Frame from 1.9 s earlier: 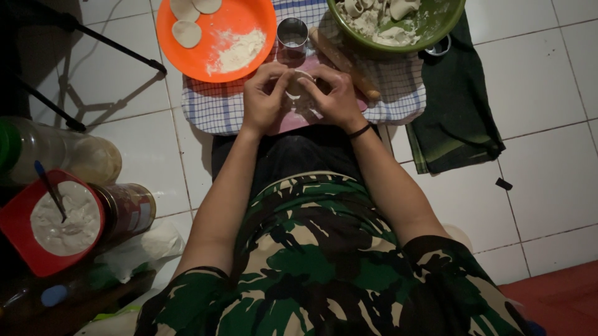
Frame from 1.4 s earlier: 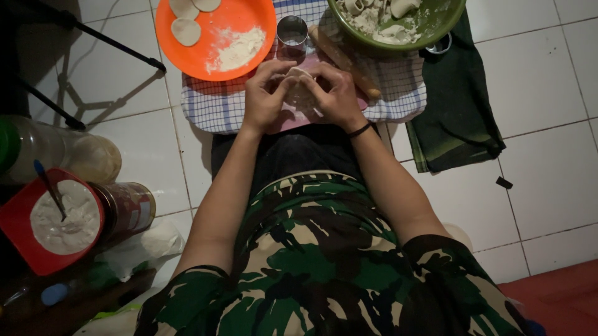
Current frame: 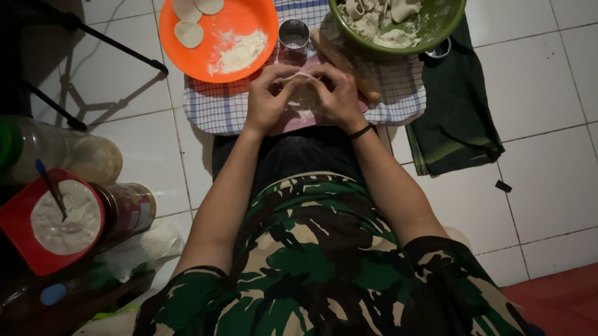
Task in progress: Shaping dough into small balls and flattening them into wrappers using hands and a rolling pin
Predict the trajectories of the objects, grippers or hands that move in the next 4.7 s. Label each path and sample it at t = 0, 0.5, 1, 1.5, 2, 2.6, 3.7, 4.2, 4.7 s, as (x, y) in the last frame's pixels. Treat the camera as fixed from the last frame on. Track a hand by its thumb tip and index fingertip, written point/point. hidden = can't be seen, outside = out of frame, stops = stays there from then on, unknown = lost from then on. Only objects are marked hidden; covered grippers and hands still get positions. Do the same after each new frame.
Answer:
left hand: (304, 83)/(299, 71) (289, 72)/(285, 70) (298, 81)/(296, 72) (296, 81)/(294, 77) (293, 78)/(291, 72) (305, 86)/(299, 75) (302, 86)/(301, 80) stops

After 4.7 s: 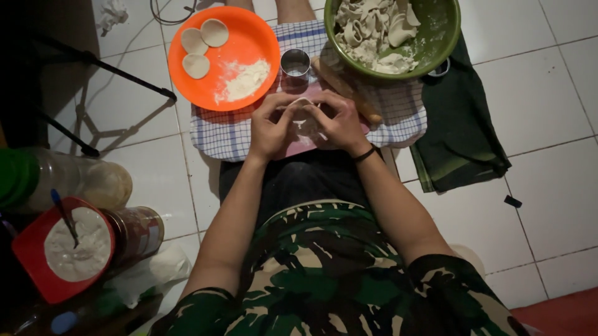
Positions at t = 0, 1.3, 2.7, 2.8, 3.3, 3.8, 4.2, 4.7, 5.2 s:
small round dough wrapper: (301, 104) (303, 102) (302, 101) (302, 100) (300, 98) (303, 98) (307, 92) (305, 99) (304, 96)
left hand: (300, 106)/(300, 99) (299, 105)/(297, 95) (304, 106)/(303, 95) (307, 108)/(304, 95) (293, 102)/(291, 88) (295, 90)/(294, 84) (300, 90)/(298, 88) (309, 104)/(303, 88) (299, 96)/(297, 90)
right hand: (306, 107)/(306, 103) (306, 104)/(309, 101) (307, 103)/(308, 98) (309, 102)/(309, 97) (306, 103)/(306, 97) (311, 99)/(311, 97) (313, 94)/(313, 91) (309, 102)/(310, 102) (310, 98)/(311, 92)

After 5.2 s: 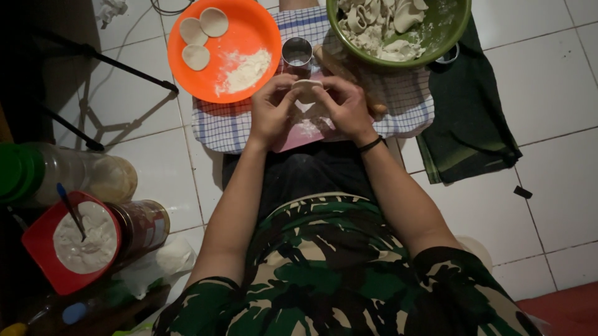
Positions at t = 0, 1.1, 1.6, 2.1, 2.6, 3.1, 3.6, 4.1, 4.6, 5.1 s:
left hand: (301, 90)/(299, 83) (302, 96)/(301, 91) (314, 105)/(310, 97) (308, 99)/(304, 99) (306, 99)/(304, 93) (307, 97)/(303, 93) (304, 94)/(303, 89) (312, 101)/(308, 87) (302, 92)/(300, 91) (315, 104)/(309, 88)
right hand: (312, 91)/(314, 85) (308, 99)/(310, 91) (315, 95)/(318, 94) (308, 101)/(310, 98) (314, 95)/(314, 93) (309, 100)/(312, 101) (308, 97)/(309, 89) (315, 91)/(315, 91) (313, 90)/(312, 84) (317, 88)/(318, 85)

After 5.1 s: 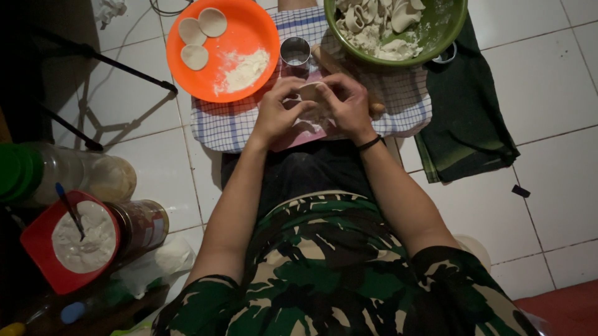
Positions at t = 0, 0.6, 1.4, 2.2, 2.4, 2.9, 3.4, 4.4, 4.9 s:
left hand: (315, 103)/(309, 87) (299, 91)/(297, 89) (302, 95)/(300, 93) (307, 95)/(304, 91) (313, 102)/(308, 88) (307, 98)/(305, 98) (307, 95)/(304, 91) (301, 90)/(300, 90) (306, 92)/(303, 87)
right hand: (316, 88)/(317, 85) (308, 99)/(309, 96) (309, 97)/(311, 95) (309, 94)/(311, 90) (316, 88)/(316, 87) (312, 91)/(314, 88) (313, 87)/(314, 80) (309, 92)/(307, 89) (313, 88)/(314, 84)

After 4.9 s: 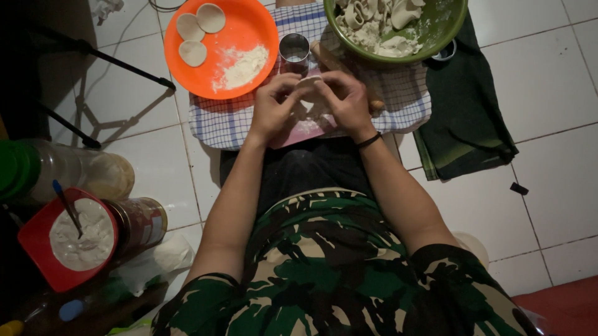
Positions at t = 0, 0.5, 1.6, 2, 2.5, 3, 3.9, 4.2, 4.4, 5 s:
left hand: (305, 90)/(302, 84) (304, 90)/(303, 85) (297, 79)/(297, 75) (300, 84)/(296, 78) (305, 88)/(302, 78) (309, 90)/(302, 71) (303, 87)/(300, 84) (306, 90)/(301, 90) (315, 99)/(308, 82) (305, 90)/(301, 85)

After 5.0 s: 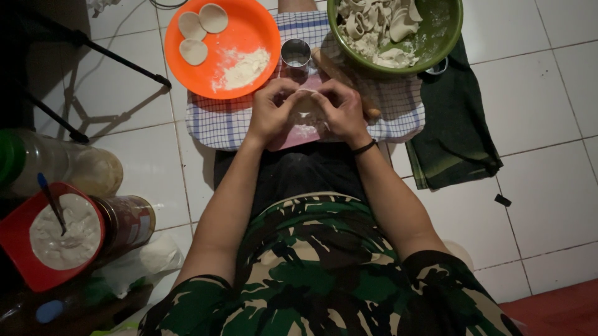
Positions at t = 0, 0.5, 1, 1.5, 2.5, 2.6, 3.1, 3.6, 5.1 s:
small round dough wrapper: (306, 96) (307, 91) (313, 86) (309, 92) (309, 88) (308, 88) (313, 89) (309, 86) (308, 85)
right hand: (311, 95)/(312, 93) (307, 94)/(309, 84) (318, 86)/(319, 82) (311, 92)/(312, 90) (311, 85)/(309, 78) stops

